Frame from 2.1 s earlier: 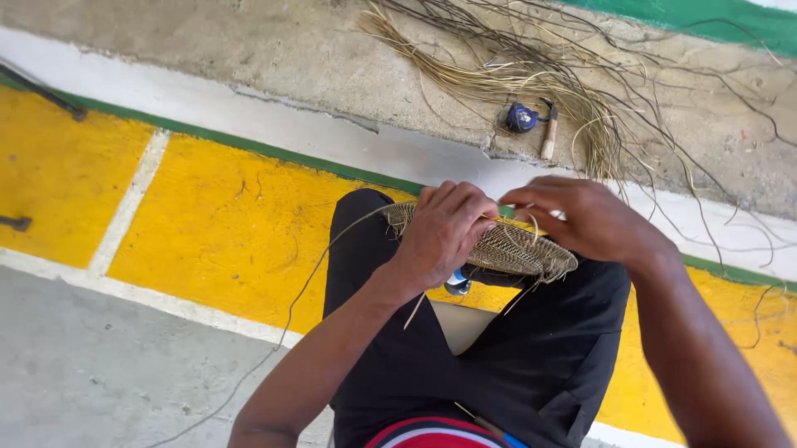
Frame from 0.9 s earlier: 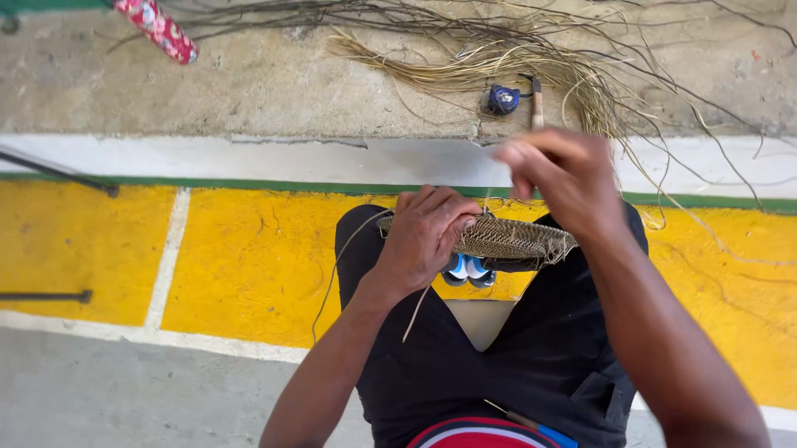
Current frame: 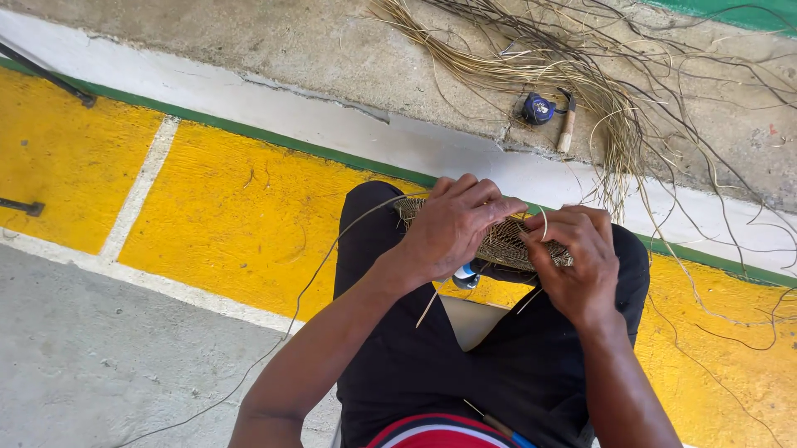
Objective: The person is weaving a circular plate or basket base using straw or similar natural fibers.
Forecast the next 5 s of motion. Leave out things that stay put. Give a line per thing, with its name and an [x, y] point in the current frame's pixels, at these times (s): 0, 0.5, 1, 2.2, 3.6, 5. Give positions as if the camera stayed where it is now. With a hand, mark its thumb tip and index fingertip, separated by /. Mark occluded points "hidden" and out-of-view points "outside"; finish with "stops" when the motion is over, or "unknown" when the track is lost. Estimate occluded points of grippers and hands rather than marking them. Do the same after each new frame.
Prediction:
round woven straw plate: [488, 236] [499, 244] [500, 244] [499, 229] [494, 252] [495, 233]
pale straw weaving strand: [543, 223] [536, 226] [517, 244] [521, 178] [534, 219] [598, 221]
left hand: [492, 225]/[524, 205] [499, 227]/[500, 202] [498, 236]/[499, 224] [514, 225]/[516, 216] [484, 246]/[475, 234] [529, 219]/[567, 202]
right hand: [527, 235]/[538, 229] [543, 222]/[534, 209] [521, 234]/[504, 222] [542, 217]/[538, 216] [530, 264]/[546, 248] [572, 241]/[588, 237]

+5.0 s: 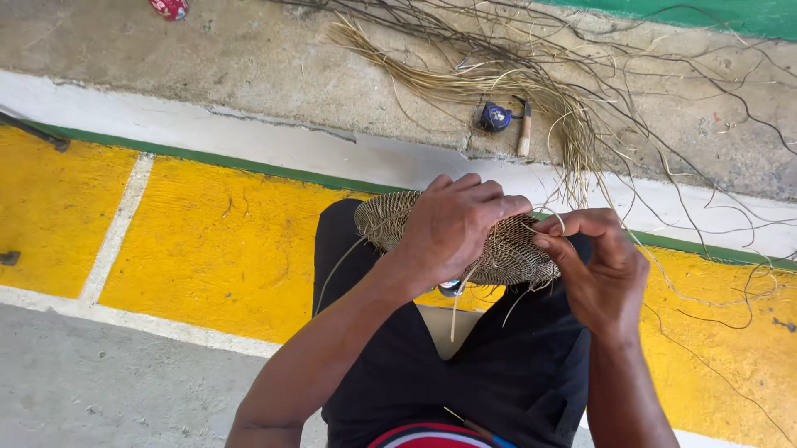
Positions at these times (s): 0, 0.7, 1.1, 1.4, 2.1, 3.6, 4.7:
pale straw weaving strand: [557, 220] [542, 221] [521, 238] [521, 178] [544, 230] [511, 235] [452, 210]
left hand: [495, 223]/[527, 204] [492, 226]/[529, 207] [491, 233]/[532, 222] [497, 215]/[518, 200] [494, 212]/[517, 201] [489, 234]/[523, 222] [424, 250]/[437, 245]
right hand: [536, 242]/[549, 236] [527, 226]/[541, 218] [526, 221]/[518, 207] [546, 162]/[536, 160] [566, 239]/[555, 234] [518, 220]/[508, 212] [591, 224]/[553, 253]

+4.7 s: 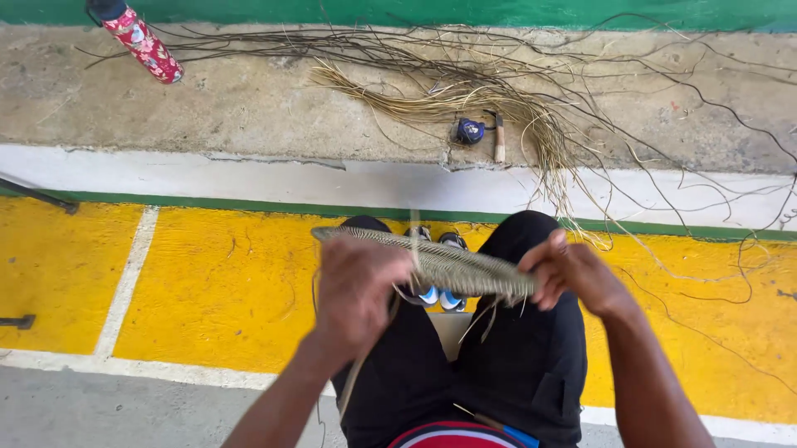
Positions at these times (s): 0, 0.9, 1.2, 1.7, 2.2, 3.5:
round woven straw plate: [433, 261] [417, 300] [434, 318] [430, 328] [424, 304] [438, 281]
blue tape measure: [470, 131] [470, 131] [470, 131] [450, 145] [440, 147] [470, 244]
left hand: [395, 273]/[405, 267] [340, 271]/[335, 263] [363, 268]/[362, 256] [375, 257]/[366, 251] [357, 236]/[347, 223] [349, 295]/[334, 307]
right hand: [556, 230]/[529, 261] [555, 281]/[550, 286] [481, 181]/[484, 161] [480, 160]/[482, 149] [504, 169]/[480, 145] [512, 294]/[501, 279]

